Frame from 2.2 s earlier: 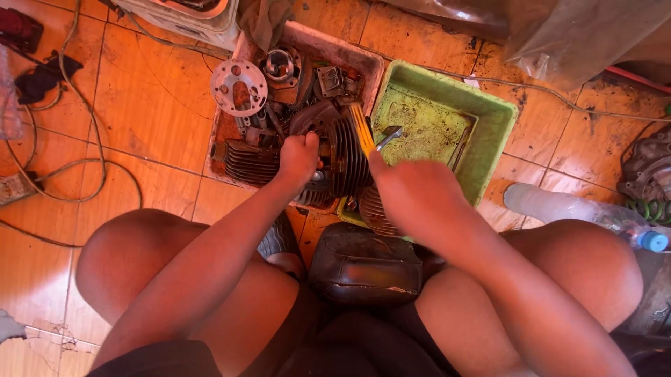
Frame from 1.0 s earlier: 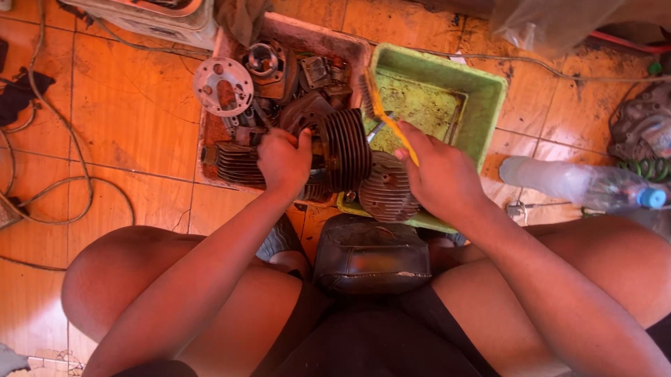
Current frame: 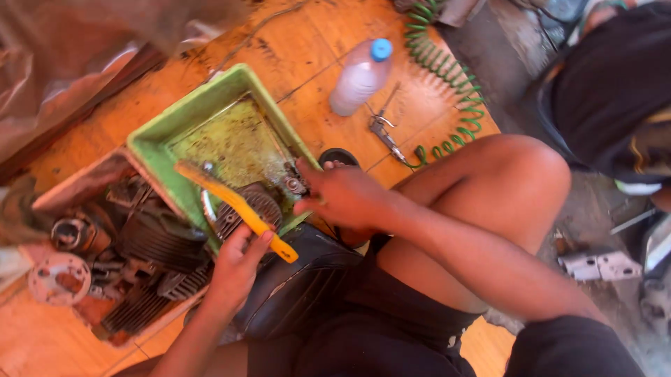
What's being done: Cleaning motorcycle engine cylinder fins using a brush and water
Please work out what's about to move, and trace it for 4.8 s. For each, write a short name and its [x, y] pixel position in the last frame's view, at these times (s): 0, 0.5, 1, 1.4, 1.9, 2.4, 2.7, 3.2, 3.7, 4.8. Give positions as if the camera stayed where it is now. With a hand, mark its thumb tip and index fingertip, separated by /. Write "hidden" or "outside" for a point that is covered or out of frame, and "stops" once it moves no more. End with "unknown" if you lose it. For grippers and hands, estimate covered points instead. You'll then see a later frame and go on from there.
yellow wire brush: [237, 205] [269, 194] [261, 189] [216, 183] [3, 277] [61, 255] [69, 247] [75, 245] [70, 251] [88, 239]
plastic water bottle with blue cap: [361, 78] [361, 78] [354, 79] [327, 84] [202, 218] [256, 264] [242, 267] [240, 256] [244, 283] [253, 286]
dark finned engine cylinder: [163, 239] [163, 239] [163, 239] [163, 239] [163, 239] [164, 242] [166, 240] [169, 237] [166, 233] [178, 232]
left hand: [269, 234]/[273, 229] [282, 224]/[289, 223] [273, 217]/[280, 216] [239, 210]/[247, 206] [46, 282]/[54, 266] [114, 272]/[111, 274] [116, 269]/[114, 268] [117, 270]/[121, 266] [112, 274]/[115, 269] [125, 266]/[127, 261]
right hand: [297, 209]/[299, 161] [348, 116]/[398, 77] [339, 105]/[371, 57] [311, 104]/[342, 55] [200, 228]/[161, 159] [189, 242]/[208, 247] [165, 248]/[200, 256] [153, 227]/[194, 234] [158, 256]/[201, 263] [163, 250]/[203, 272]

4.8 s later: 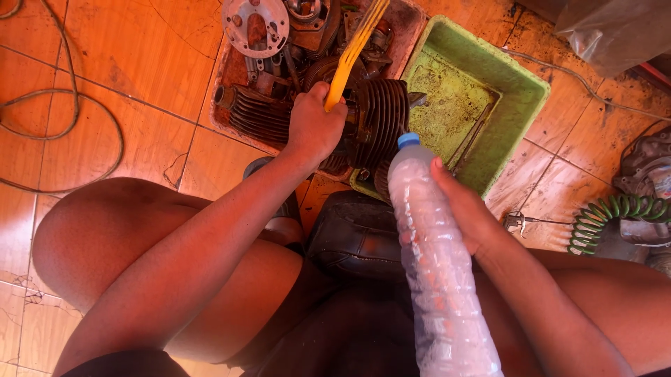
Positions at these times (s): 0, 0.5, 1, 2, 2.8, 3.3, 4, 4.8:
yellow wire brush: [350, 52] [349, 49] [387, 46] [458, 61] [441, 126] [402, 85] [411, 130] [412, 124]
plastic water bottle with blue cap: [438, 262] [430, 275] [529, 234] [572, 194] stops
left hand: [339, 104]/[338, 99] [340, 100]/[339, 95] [371, 91]/[375, 88] [450, 87]/[453, 88] [399, 154]/[396, 142] [351, 97]/[349, 122] [339, 96]/[340, 124] [352, 111]/[335, 111]
right hand: [434, 166]/[402, 198] [421, 182]/[404, 209] [619, 238]/[560, 193] [531, 210]/[525, 243] [448, 177]/[460, 134] [413, 137]/[408, 100] [421, 177]/[417, 177] [433, 158]/[435, 149]

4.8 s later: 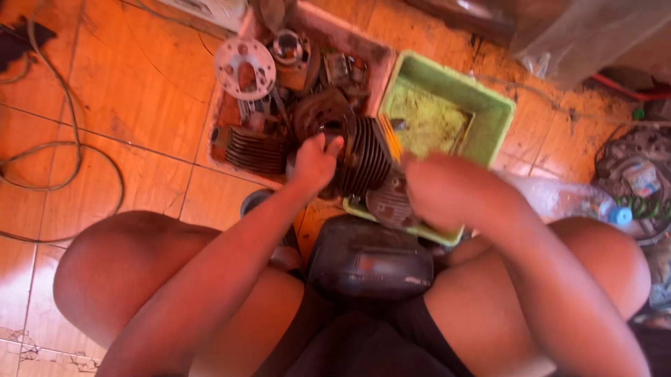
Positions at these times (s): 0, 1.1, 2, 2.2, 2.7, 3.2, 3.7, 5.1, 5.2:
yellow wire brush: [393, 143] [372, 148] [371, 158] [375, 118] [383, 116] [395, 112] [390, 111] [351, 150] [348, 172]
left hand: [340, 138]/[325, 139] [342, 139]/[328, 157] [341, 138]/[331, 155] [341, 137]/[326, 147] [338, 135]/[328, 156] [336, 138]/[323, 162] [337, 130]/[320, 155] [333, 132]/[334, 150] [331, 132]/[334, 148]
right hand: [416, 171]/[417, 164] [376, 201]/[374, 169] [368, 191]/[361, 183] [374, 136]/[374, 131] [373, 127]/[382, 127] [387, 118]/[382, 120] [383, 113]/[377, 111] [328, 182]/[327, 180] [324, 211]/[324, 208]

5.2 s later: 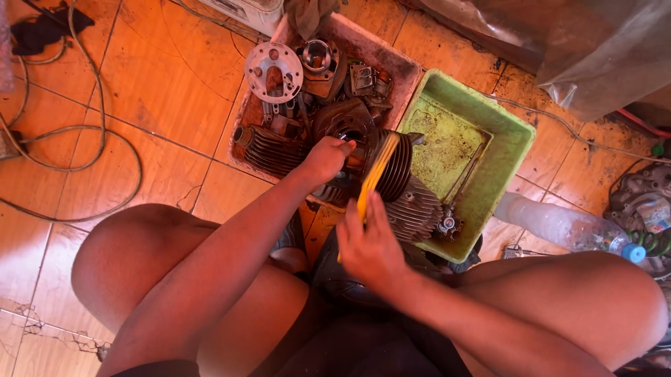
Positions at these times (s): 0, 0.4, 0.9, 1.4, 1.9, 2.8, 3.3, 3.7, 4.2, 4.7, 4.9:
yellow wire brush: [370, 186] [369, 201] [349, 220] [377, 165] [373, 184] [375, 190] [415, 195] [408, 202] [393, 239] [420, 219] [420, 183]
left hand: [351, 143]/[352, 158] [355, 141]/[338, 155] [357, 141]/[336, 154] [353, 137]/[352, 136] [349, 138]/[350, 136] [354, 139]/[343, 161] [354, 150]/[345, 170] [358, 155]/[336, 166] [358, 153]/[335, 163] [353, 149]/[347, 162] [359, 146]/[351, 154]
right hand: [343, 223]/[343, 219] [352, 249]/[349, 232] [333, 280]/[329, 258] [357, 211]/[351, 205] [357, 224]/[350, 220] [351, 232]/[349, 225] [414, 232]/[395, 213] [410, 263]/[392, 233] [381, 285]/[374, 264] [400, 256]/[393, 240] [404, 222]/[392, 212]

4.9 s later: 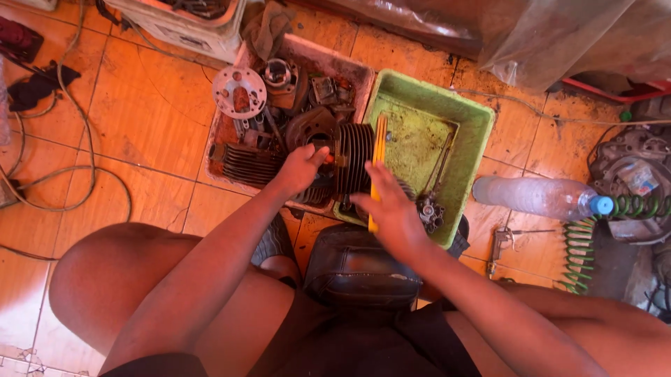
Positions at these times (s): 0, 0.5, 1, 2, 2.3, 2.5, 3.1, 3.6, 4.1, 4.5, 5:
yellow wire brush: [377, 165] [381, 203] [367, 219] [378, 184] [390, 161] [395, 144] [389, 125] [387, 121] [381, 108] [379, 111] [371, 123]
left hand: [326, 147]/[323, 157] [324, 145]/[327, 159] [327, 141]/[326, 158] [323, 135]/[320, 150] [322, 139]/[318, 152] [325, 146]/[321, 161] [328, 154]/[314, 170] [320, 149]/[307, 167] [319, 150]/[305, 167] [322, 150]/[310, 165] [320, 151]/[310, 164]
right hand: [370, 206]/[354, 196] [383, 235]/[359, 231] [359, 254]/[343, 249] [385, 222]/[370, 215] [390, 168]/[379, 170] [383, 146]/[377, 146] [381, 124]/[371, 119] [382, 121]/[366, 117] [371, 114]/[370, 110] [369, 114]/[374, 112] [362, 125]/[360, 117]

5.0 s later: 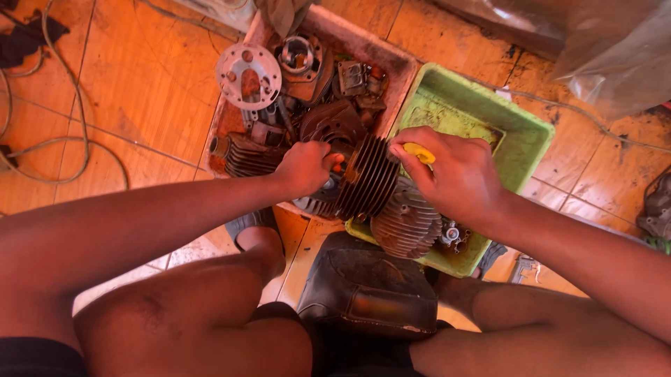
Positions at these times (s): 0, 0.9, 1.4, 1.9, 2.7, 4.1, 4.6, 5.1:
yellow wire brush: [412, 151] [395, 141] [398, 115] [393, 131] [394, 132] [423, 173] [447, 192] [454, 335]
left hand: [340, 155]/[327, 167] [341, 154]/[331, 162] [340, 156]/[331, 159] [340, 159]/[329, 163] [336, 157]/[328, 164] [342, 158]/[329, 169] [348, 161]/[336, 165] [362, 176]/[323, 140]
right hand: [399, 151]/[399, 141] [388, 136]/[384, 128] [388, 117]/[382, 112] [382, 130]/[375, 121] [390, 137]/[380, 126] [421, 177]/[405, 158] [443, 198]/[416, 180] [437, 339]/[425, 326]

